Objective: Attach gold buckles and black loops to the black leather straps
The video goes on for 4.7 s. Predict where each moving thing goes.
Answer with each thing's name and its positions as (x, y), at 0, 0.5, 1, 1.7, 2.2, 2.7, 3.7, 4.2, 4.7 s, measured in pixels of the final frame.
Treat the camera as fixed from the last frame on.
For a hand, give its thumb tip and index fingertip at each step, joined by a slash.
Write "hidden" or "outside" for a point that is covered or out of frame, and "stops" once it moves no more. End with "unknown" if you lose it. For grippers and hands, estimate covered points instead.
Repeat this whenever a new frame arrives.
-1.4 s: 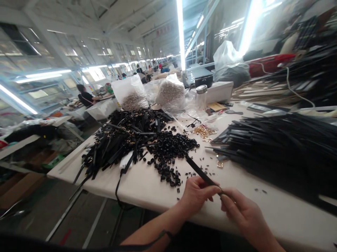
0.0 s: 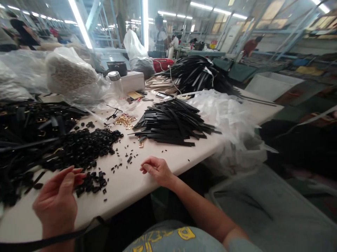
black leather strap: hidden (178, 143) (141, 171) (140, 174) (142, 174) (139, 180) stops
left hand: (74, 173)/(70, 170) (103, 171)/(101, 167) (125, 168)/(126, 163) (126, 174)/(123, 173) (127, 176)/(128, 176) (130, 179)/(128, 181) (136, 183)/(133, 174) (128, 177)/(128, 180) (124, 180)/(123, 178)
right hand: (145, 164)/(143, 166) (169, 142)/(169, 141) (149, 167)/(147, 168) (141, 180)/(140, 173) (140, 179)/(140, 174) (137, 185)/(139, 180) (141, 184)/(145, 187) (140, 185)/(144, 188) (140, 187)/(142, 185)

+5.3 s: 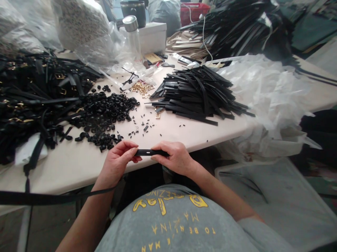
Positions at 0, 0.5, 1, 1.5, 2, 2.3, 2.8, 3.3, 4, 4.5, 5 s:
black leather strap: (152, 153) (144, 156) (143, 164) (144, 163) (141, 162) (142, 162) (144, 154) (145, 156) (153, 156) (155, 152) (155, 141)
left hand: (137, 149)/(135, 148) (134, 157)/(133, 157) (134, 157)/(133, 168) (135, 156)/(134, 167) (123, 155)/(122, 165) (119, 155)/(118, 163) (122, 154)/(122, 158) (136, 160)/(134, 160) (112, 133)/(117, 130) (111, 127)/(116, 129) (131, 138)/(127, 141)
right hand: (152, 157)/(152, 153) (149, 159)/(151, 160) (151, 162)/(153, 170) (151, 161)/(154, 170) (159, 168)/(150, 156) (162, 166)/(152, 155) (163, 154)/(156, 151) (139, 160)/(137, 156) (148, 157)/(149, 159) (150, 153)/(151, 154) (146, 141)/(147, 142)

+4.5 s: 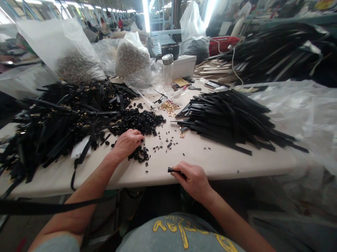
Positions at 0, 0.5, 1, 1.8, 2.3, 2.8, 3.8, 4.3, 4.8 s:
black leather strap: (178, 172) (180, 161) (188, 169) (184, 170) (191, 165) (210, 157) (203, 155) (197, 172) (195, 173)
gold buckle: (182, 135) (182, 135) (182, 135) (182, 135) (182, 135) (183, 135) (182, 135) (183, 150) (183, 155)
small black loop: hidden (157, 151) (169, 162) (176, 166) hidden hidden hidden hidden hidden
left hand: (140, 139)/(143, 141) (158, 154)/(153, 155) (170, 162)/(165, 160) (177, 167)/(173, 164) (186, 163)/(178, 163) (183, 138)/(180, 136) (187, 137)/(180, 127) (188, 151)/(184, 147) (181, 154)/(180, 152)
right hand: (172, 172)/(173, 173) (172, 159)/(172, 161) (171, 164)/(172, 166) (183, 168)/(180, 151) (186, 166)/(185, 167) (207, 150)/(204, 151) (200, 152)/(198, 153) (195, 161)/(188, 165) (195, 162)/(188, 166)

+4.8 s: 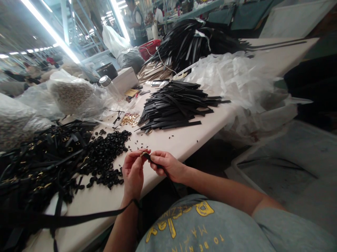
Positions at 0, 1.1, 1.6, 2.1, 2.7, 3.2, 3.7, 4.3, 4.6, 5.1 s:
black leather strap: (158, 165) (160, 157) (154, 160) (154, 161) (153, 160) (153, 161) stops
gold buckle: (146, 155) (152, 157) (144, 159) (153, 159) (151, 158) (152, 160) stops
left hand: (141, 156)/(141, 155) (151, 161)/(150, 159) (144, 161)/(141, 160) (153, 161)/(150, 159) (152, 161)/(149, 158) (148, 161)/(145, 159) (150, 163)/(147, 161) (151, 163)/(149, 162) (148, 165)/(149, 162) (148, 167)/(149, 158)
right hand: (150, 156)/(152, 162) (153, 161)/(154, 163) (158, 163)/(159, 166) (157, 165)/(158, 167) (155, 163)/(155, 166) (155, 165)/(156, 167) stops

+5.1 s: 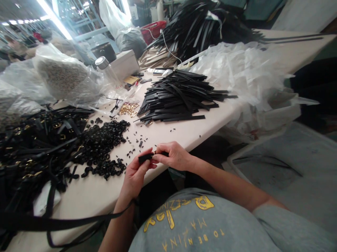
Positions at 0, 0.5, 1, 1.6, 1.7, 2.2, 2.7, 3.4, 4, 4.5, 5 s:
black leather strap: (155, 155) (154, 158) (154, 160) (150, 141) (150, 138) (146, 134) (143, 130) (142, 135) stops
gold buckle: (153, 154) (153, 157) (153, 159) (149, 150) (151, 150) (148, 149) hidden hidden hidden hidden hidden
small black loop: hidden hidden hidden hidden hidden hidden hidden (117, 165) (130, 147) (139, 150) (142, 151)
left hand: (149, 160)/(150, 151) (150, 159)/(152, 153) (154, 161)/(151, 160) (150, 153)/(149, 152) (151, 153)/(150, 152) (149, 152)/(150, 152) (115, 161)/(115, 160) (122, 163)/(121, 165) (132, 149)/(128, 146) (140, 150)/(139, 148) (141, 152)/(140, 149)
right hand: (154, 157)/(159, 160) (154, 161)/(159, 163) (151, 150)/(156, 152) (147, 155)/(147, 152) (148, 152)/(146, 150) (145, 151)/(142, 151) (150, 147)/(148, 148) (149, 151)/(151, 154) (148, 150)/(150, 154) stops

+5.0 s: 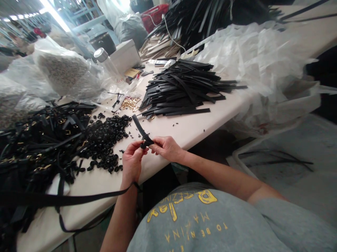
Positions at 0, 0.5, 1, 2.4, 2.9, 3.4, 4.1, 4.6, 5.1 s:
black leather strap: (143, 132) (147, 124) (145, 128) (145, 130) (145, 131) (131, 141) (133, 140) (134, 143) (139, 144)
small black loop: (146, 137) (149, 128) (148, 132) (147, 133) (147, 134) (134, 145) (137, 144) (139, 147) hidden
small black loop: hidden hidden hidden (117, 169) (118, 168) (131, 155) (132, 154) (137, 152) (144, 152)
left hand: (143, 148)/(141, 144) (136, 136)/(133, 134) (119, 159)/(119, 157) (117, 170)/(116, 168) (117, 168)/(114, 167) (134, 158)/(128, 157) (132, 153)/(132, 151) (136, 152)/(134, 150) (142, 153)/(141, 150)
right hand: (148, 146)/(149, 149) (150, 136)/(153, 140) (151, 142)/(155, 145) (151, 144)/(155, 146) (150, 144)/(154, 146) (140, 156)/(147, 159) (141, 156)/(145, 158) (145, 156)/(148, 160) (150, 154)/(154, 158)

